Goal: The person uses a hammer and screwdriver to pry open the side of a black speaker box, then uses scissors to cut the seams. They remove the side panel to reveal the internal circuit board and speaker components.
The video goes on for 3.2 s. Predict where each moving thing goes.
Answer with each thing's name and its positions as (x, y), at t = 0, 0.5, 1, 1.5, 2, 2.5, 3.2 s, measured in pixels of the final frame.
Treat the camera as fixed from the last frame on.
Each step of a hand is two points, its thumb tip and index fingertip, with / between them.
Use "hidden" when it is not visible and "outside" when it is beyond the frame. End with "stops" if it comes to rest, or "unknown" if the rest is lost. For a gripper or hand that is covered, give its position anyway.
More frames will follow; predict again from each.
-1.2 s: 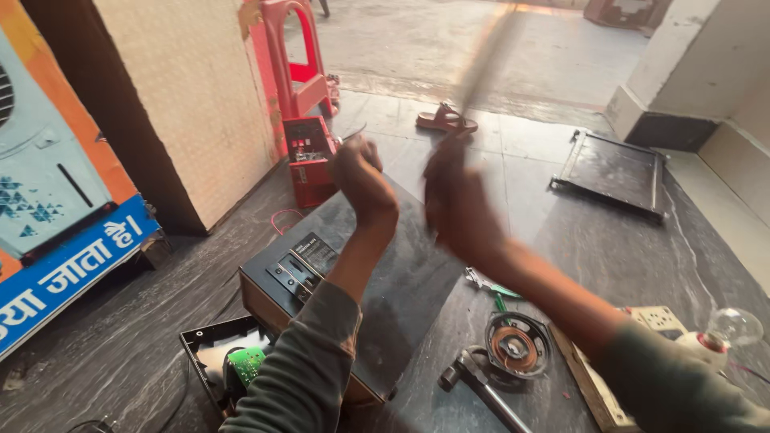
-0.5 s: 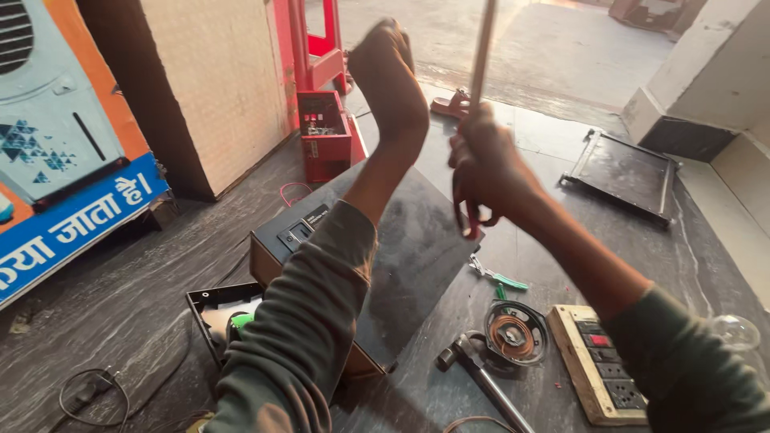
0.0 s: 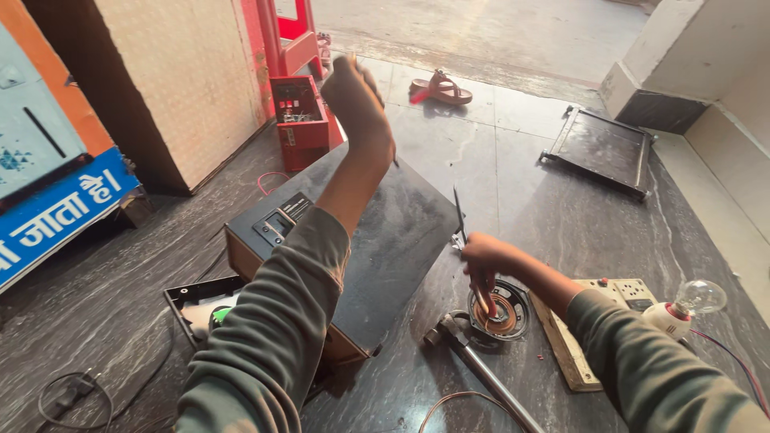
metal screwdriver shaft: (393, 159) (430, 166) (481, 210) (474, 222) (473, 208) (449, 157) (449, 135)
left hand: (348, 57)/(358, 82) (387, 116)/(396, 131) (436, 202)/(430, 202) (459, 205)/(460, 172) (436, 181)/(429, 183) (437, 173)/(431, 161) (434, 135)/(428, 132)
right hand: (464, 257)/(467, 264) (444, 199)/(455, 175) (485, 213)/(483, 212) (464, 224)/(462, 215) (463, 211)/(463, 203) (438, 158)/(442, 151) (433, 133)/(442, 118)

